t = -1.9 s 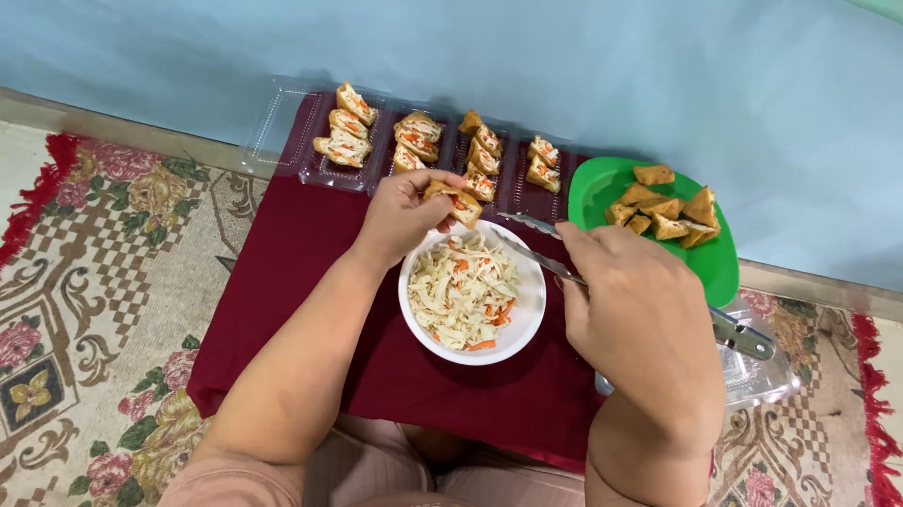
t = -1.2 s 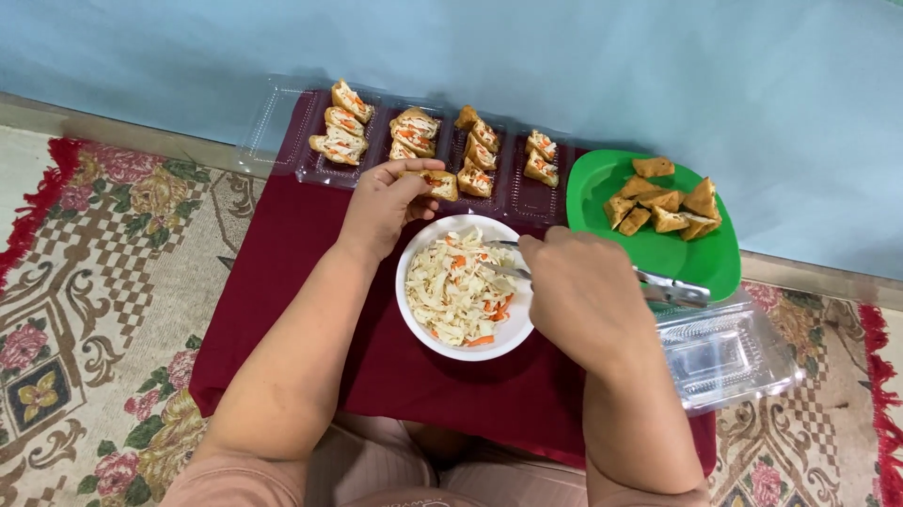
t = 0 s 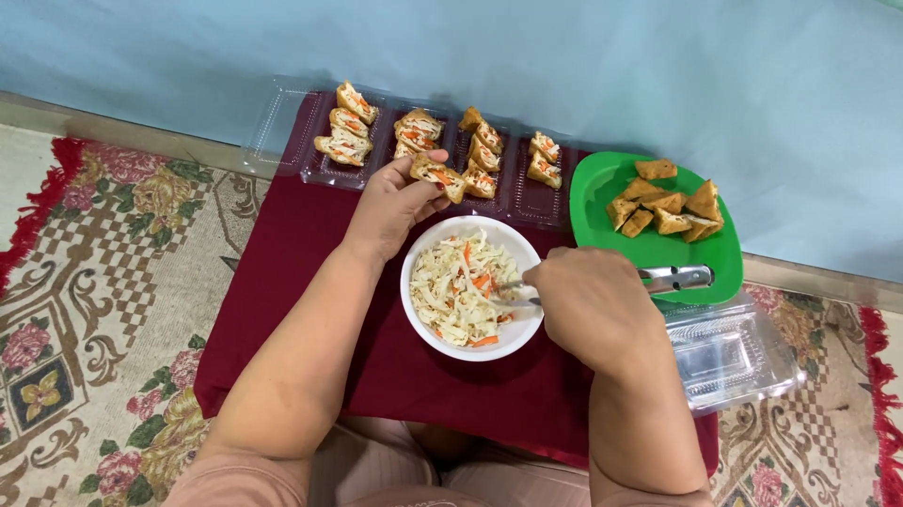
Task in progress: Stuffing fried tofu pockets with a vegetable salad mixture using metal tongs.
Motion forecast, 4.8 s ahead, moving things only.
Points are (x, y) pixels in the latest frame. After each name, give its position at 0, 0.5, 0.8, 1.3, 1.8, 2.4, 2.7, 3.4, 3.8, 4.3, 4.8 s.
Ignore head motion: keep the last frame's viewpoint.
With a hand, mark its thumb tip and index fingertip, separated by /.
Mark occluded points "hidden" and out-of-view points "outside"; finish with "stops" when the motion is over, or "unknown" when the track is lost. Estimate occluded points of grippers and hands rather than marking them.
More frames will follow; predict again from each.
fried tofu pocket: (439, 179) (446, 181) (449, 186) (455, 187) (455, 189) (451, 190) (449, 192) (446, 186) (448, 184) (446, 187) (444, 190)
metal tongs: (525, 294) (508, 285) (526, 271) (510, 215) (489, 208) (514, 225) (511, 227) (509, 228) (507, 228) (520, 233) (525, 235)
left hand: (442, 192)/(444, 157) (444, 194)/(445, 159) (444, 201)/(446, 160) (451, 212)/(456, 161) (453, 213)/(460, 162) (446, 205)/(454, 162) (448, 202)/(453, 168) (443, 193)/(442, 159) (445, 193)/(445, 157) (445, 199)/(448, 160) (441, 201)/(447, 161)
right hand: (566, 290)/(546, 300) (546, 275)/(521, 286) (564, 281)/(534, 278) (542, 234)/(519, 215) (524, 239)/(502, 200) (545, 255)/(528, 213) (538, 259)/(523, 220) (536, 258)/(521, 220) (534, 254)/(521, 217) (546, 262)/(534, 221) (550, 266)/(539, 223)

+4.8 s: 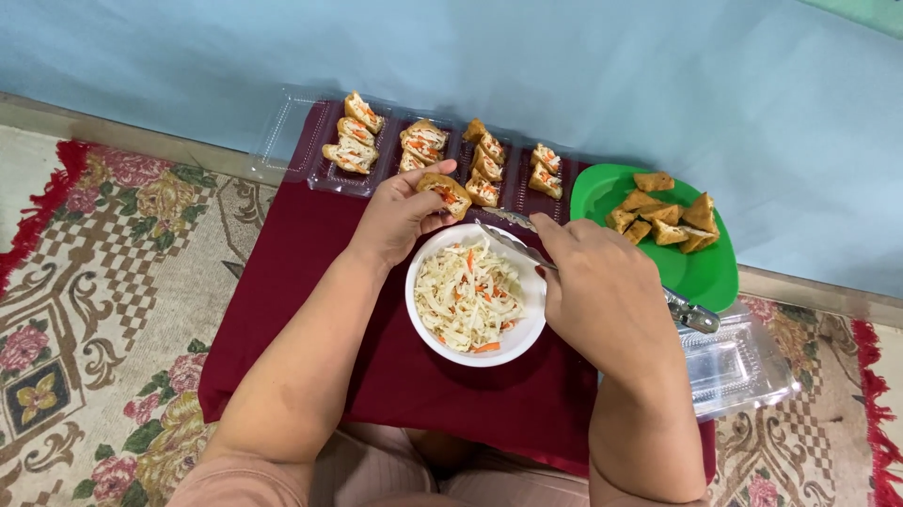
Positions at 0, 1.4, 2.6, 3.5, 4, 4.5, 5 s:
fried tofu pocket: (446, 194) (451, 183) (465, 196) (465, 199) (462, 199) (455, 194) (456, 191)
metal tongs: (526, 238) (497, 273) (523, 234) (509, 228) (527, 237) (537, 240) (540, 252)
left hand: (443, 205)/(449, 165) (445, 202)/(448, 156) (459, 207)/(458, 172) (465, 217)/(465, 181) (462, 209)/(462, 178) (447, 202)/(463, 174) (447, 198)/(459, 170)
right hand: (551, 269)/(540, 227) (530, 291)/(514, 275) (547, 266)/(539, 222) (535, 249)/(523, 223) (547, 274)/(544, 233) (560, 277)/(557, 218) (564, 287)/(557, 231)

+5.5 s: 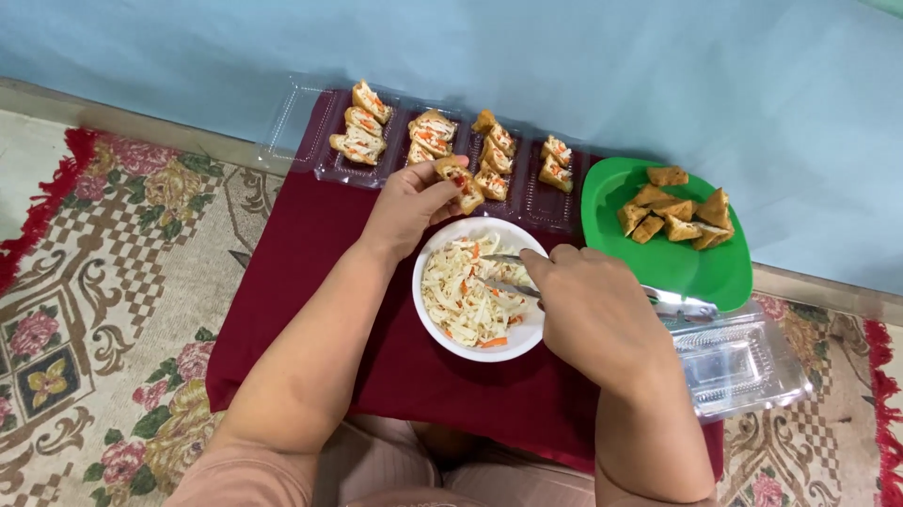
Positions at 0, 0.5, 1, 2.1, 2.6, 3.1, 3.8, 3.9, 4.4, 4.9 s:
fried tofu pocket: (460, 184) (465, 188) (469, 180) (470, 183) (478, 197) stops
metal tongs: (521, 275) (528, 265) (511, 269) (521, 264) (542, 224) (534, 266) (521, 255) (524, 255) (532, 260) (505, 267)
right hand: (556, 302)/(536, 267) (565, 290)/(542, 264) (550, 288)/(528, 268) (545, 277)/(521, 262) (578, 250)/(553, 213) (565, 290)/(540, 262) (563, 276)/(525, 256) (563, 277)/(534, 248) (571, 282)/(541, 250) (554, 287)/(514, 262)

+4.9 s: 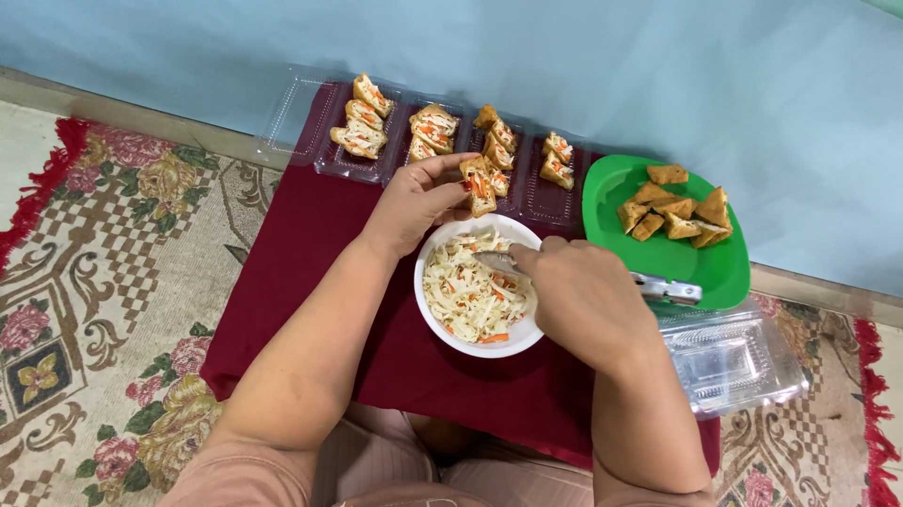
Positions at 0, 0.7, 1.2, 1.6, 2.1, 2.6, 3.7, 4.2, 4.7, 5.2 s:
fried tofu pocket: (478, 186) (481, 183) (469, 176) (469, 176) (469, 180) (452, 169) (476, 192) (466, 185) (465, 173) (468, 174)
metal tongs: (506, 262) (529, 214) (511, 196) (508, 198) (526, 202) (520, 213) (508, 213) (517, 258) (513, 275) (504, 275)
left hand: (467, 191)/(473, 156) (468, 194)/(474, 157) (468, 182)/(460, 147) (470, 181)/(461, 150) (462, 172)/(459, 151) (448, 164)/(446, 144) (465, 197)/(477, 162) (456, 183)/(464, 159) (454, 176)/(459, 146) (456, 184)/(462, 148)
right hand: (556, 282)/(515, 257) (563, 241)/(540, 206) (530, 232)/(526, 188) (527, 234)/(525, 191) (537, 241)/(538, 190) (536, 251)/(534, 200) (534, 245)/(526, 202) (547, 285)/(528, 247) (550, 297)/(533, 273) (555, 296)/(524, 275)

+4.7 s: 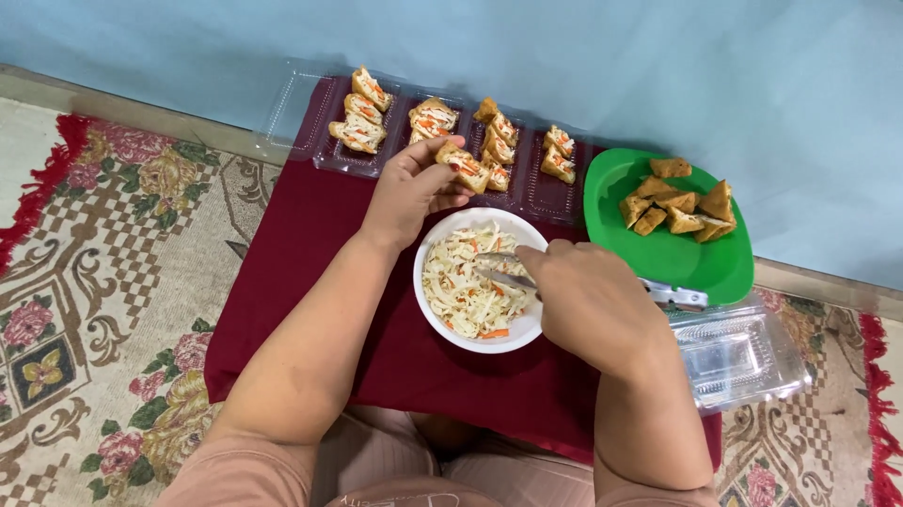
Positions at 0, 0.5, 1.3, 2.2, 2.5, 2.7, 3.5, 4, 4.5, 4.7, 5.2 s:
fried tofu pocket: (464, 168) (467, 169) (486, 187) (479, 183) (476, 184) (476, 187) (470, 189) (462, 180) (472, 185) stops
metal tongs: (512, 270) (504, 270) (538, 213) (538, 211) (520, 213) (521, 214) (537, 224) (532, 231) (527, 223) stops
left hand: (454, 171)/(459, 141) (455, 179)/(461, 143) (474, 202)/(484, 158) (460, 191)/(479, 152) (469, 195)/(483, 155) (470, 199)/(485, 161) (469, 197)/(482, 165) (455, 189)/(473, 154) (459, 198)/(483, 160) (460, 203)/(487, 160) (464, 204)/(485, 162)
right hand: (550, 292)/(532, 268) (554, 292)/(524, 270) (569, 244)/(566, 197) (575, 243)/(564, 193) (551, 248)/(545, 196) (552, 251)/(544, 200) (569, 255)/(560, 204) (554, 265)/(546, 206) (552, 258)/(543, 198) (550, 255)/(547, 195) (557, 260)/(547, 200)

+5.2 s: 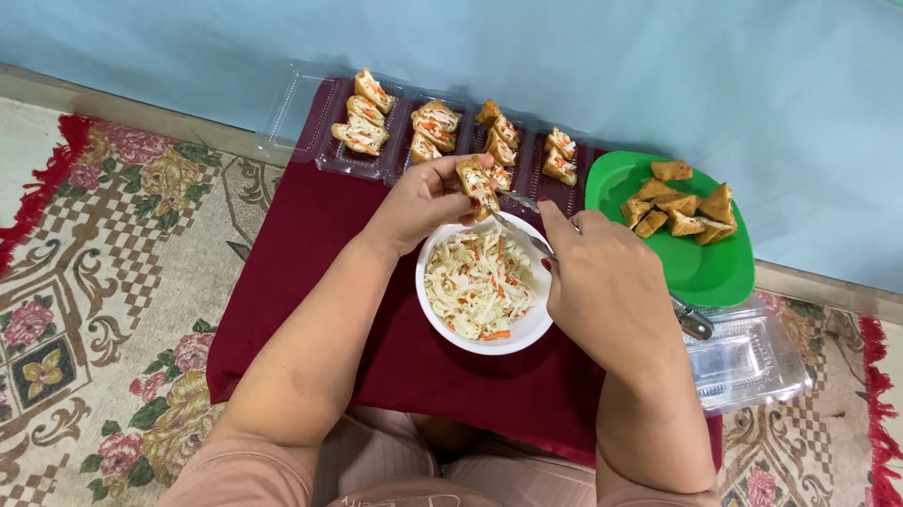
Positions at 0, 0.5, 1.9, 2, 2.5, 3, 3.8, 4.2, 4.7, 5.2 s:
metal tongs: (532, 223) (535, 227) (521, 223) (519, 222) (523, 212) (521, 211) (507, 201) (510, 201) (504, 207) (505, 212)
left hand: (467, 205)/(488, 163) (469, 203)/(489, 162) (472, 196)/(485, 159) (469, 197)/(486, 159) (481, 199)/(479, 156) (473, 184)/(475, 156) stops
right hand: (560, 262)/(551, 202) (554, 265)/(554, 205) (551, 257)/(545, 204) (549, 255)/(543, 203) (548, 245)/(540, 203) (546, 241)/(530, 208) (544, 240)/(515, 197) (537, 235)/(508, 198) (544, 241)/(510, 205) (545, 246)/(516, 210)

